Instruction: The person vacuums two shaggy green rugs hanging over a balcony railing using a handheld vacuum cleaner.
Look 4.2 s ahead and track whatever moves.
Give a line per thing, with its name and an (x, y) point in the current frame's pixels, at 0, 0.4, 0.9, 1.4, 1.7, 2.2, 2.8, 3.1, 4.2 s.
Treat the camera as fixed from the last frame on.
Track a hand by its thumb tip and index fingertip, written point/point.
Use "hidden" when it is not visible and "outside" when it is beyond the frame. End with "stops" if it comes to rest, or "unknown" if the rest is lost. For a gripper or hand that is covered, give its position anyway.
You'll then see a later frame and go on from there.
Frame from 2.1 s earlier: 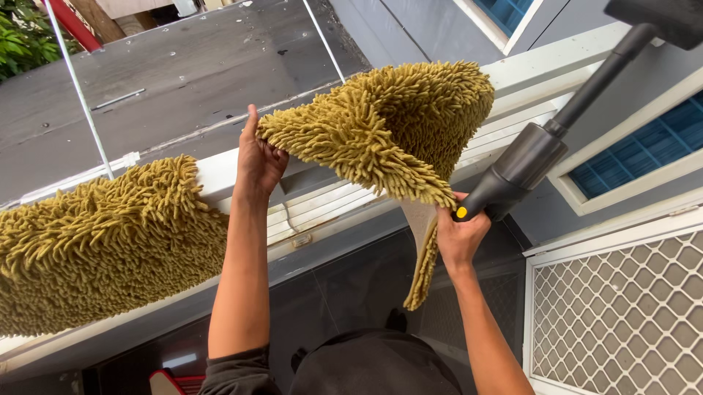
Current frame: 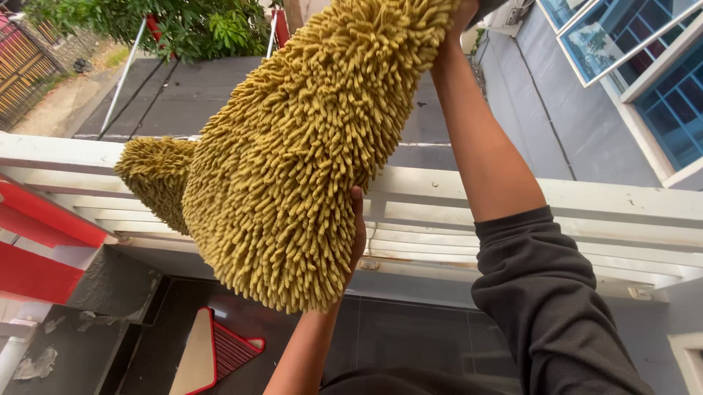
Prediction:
shaggy green rug: (302, 154) (366, 192) (427, 227) (415, 235) (418, 230) (408, 212) (417, 224) (424, 229) (416, 226)
black handheld vacuum cleaner: (489, 7) (529, 61) (552, 100) (607, 197) (569, 217) (574, 229) (596, 241) (617, 249) (594, 256)
left hand: (359, 194)/(334, 170) (432, 243)/(416, 219) (530, 300)/(522, 279) (527, 300)/(533, 287) (527, 319)/(525, 308) (447, 287)/(446, 286) (306, 218)/(309, 237) (326, 254)/(328, 264) (315, 271)/(316, 271)
right hand: outside (478, 90)/(476, 90) (537, 155)/(540, 144) (550, 250)/(550, 236) (526, 269)/(533, 248) (519, 271)/(530, 258) (533, 268)/(543, 266) (545, 272)/(554, 271) (531, 281)/(535, 289)

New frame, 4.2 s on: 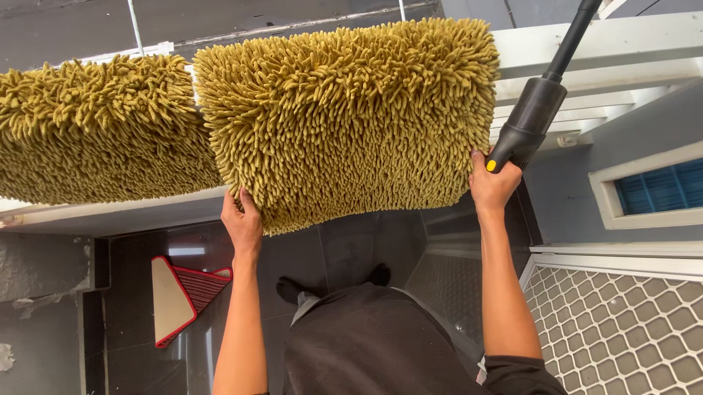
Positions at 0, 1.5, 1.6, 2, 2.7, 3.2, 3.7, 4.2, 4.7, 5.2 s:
shaggy green rug: (346, 115) (313, 116) (316, 112) (336, 111) (360, 123) (354, 127) (357, 136) (350, 162) (344, 153) (350, 152)
black handheld vacuum cleaner: (536, 110) (406, 205) (372, 218) (372, 217) (358, 263) (353, 301) (338, 339) (336, 347) (317, 315) (310, 276)
left hand: (244, 189)/(246, 188) (297, 225)/(296, 232) (298, 229)/(298, 235) (306, 224)/(310, 225) (309, 219)/(317, 227) (305, 226)/(311, 236) (302, 225)/(309, 229) (284, 225)/(291, 233) (296, 236)/(299, 242) (296, 232)/(301, 245)
right hand: (474, 151)/(478, 158) (384, 262)/(384, 267) (369, 275)/(374, 281) (375, 266)/(384, 275) (353, 322)/(359, 322) (360, 364)/(360, 359) outside/(346, 392) outside (337, 363)/(339, 384) (330, 328)/(328, 350)

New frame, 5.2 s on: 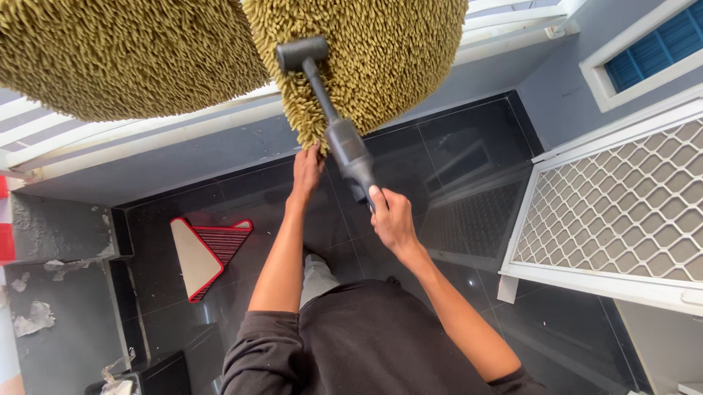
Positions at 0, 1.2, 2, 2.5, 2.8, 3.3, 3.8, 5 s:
shaggy green rug: (357, 46) (347, 31) (352, 41) (362, 16) (353, 12) (361, 12) (358, 15) (355, 26)
black handheld vacuum cleaner: (346, 143) (350, 170) (350, 183) (312, 65) (332, 126) (338, 128) (329, 106) (327, 123)
right hand: (372, 187)/(374, 213) (376, 215)/(386, 231) (392, 223)/(390, 245) (348, 97)/(347, 129) (366, 158)/(366, 186) (371, 161)/(371, 190) (364, 141)/(365, 170) (358, 160)/(360, 187)

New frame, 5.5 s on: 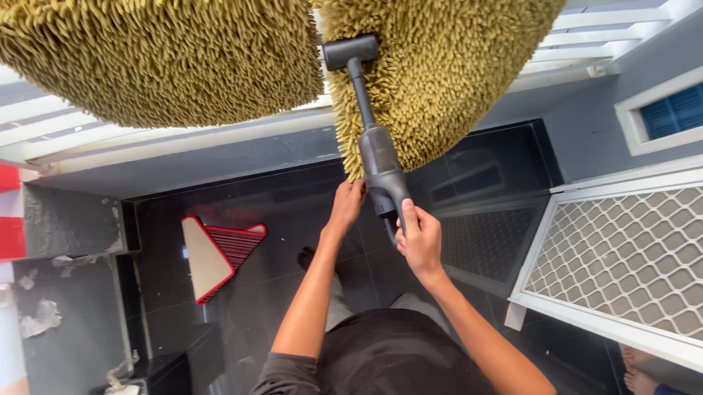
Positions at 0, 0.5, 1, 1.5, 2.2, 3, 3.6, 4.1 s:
shaggy green rug: (428, 60) (422, 49) (425, 39) (425, 30) (430, 19) (419, 22) (422, 22) (421, 28)
black handheld vacuum cleaner: (379, 153) (388, 161) (399, 143) (407, 152) (401, 114) (411, 178) (400, 163) (404, 214)
left hand: (363, 178)/(364, 193) (361, 178)/(365, 186) (361, 170)/(366, 184) (369, 169)/(374, 181) (377, 168)/(381, 177) (364, 171)/(368, 180) (361, 168)/(362, 179) (371, 170)/(372, 175)
right hand: (409, 202)/(402, 229) (418, 209)/(416, 232) (435, 185)/(434, 208) (448, 196)/(448, 218) (433, 161)/(430, 185) (444, 219)/(443, 243) (428, 210)/(422, 232) (434, 263)/(429, 284)

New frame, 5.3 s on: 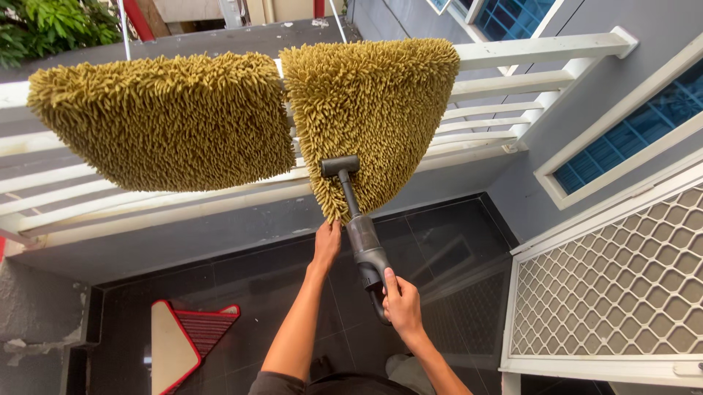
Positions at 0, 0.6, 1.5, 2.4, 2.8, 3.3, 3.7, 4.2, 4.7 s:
black handheld vacuum cleaner: (362, 235) (348, 176) (357, 223) (354, 247) (341, 186) (359, 222) (353, 216) (335, 180) (351, 225)
right hand: (391, 270)/(387, 294) (367, 204)/(365, 227) (377, 257)/(374, 279) (378, 285)/(376, 309) (360, 215)/(359, 238) (385, 253)/(384, 279) (376, 249)/(376, 273) (354, 210)/(356, 234) (375, 259)/(380, 286)

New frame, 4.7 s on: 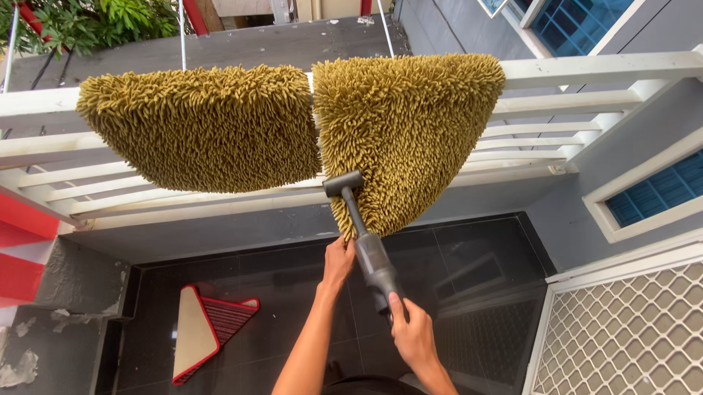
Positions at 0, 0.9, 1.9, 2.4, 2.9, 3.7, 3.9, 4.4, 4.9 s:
black handheld vacuum cleaner: (371, 253) (372, 221) (360, 204) (361, 180) (375, 221) (367, 174) (370, 219) (364, 191) (355, 188)
right hand: (393, 295)/(394, 324) (385, 256)/(395, 269) (378, 239)/(376, 265) (376, 211)/(371, 235) (395, 259)/(390, 284) (383, 205)/(380, 232) (393, 251)/(389, 277) (374, 223)/(379, 241) (368, 225)/(372, 241)

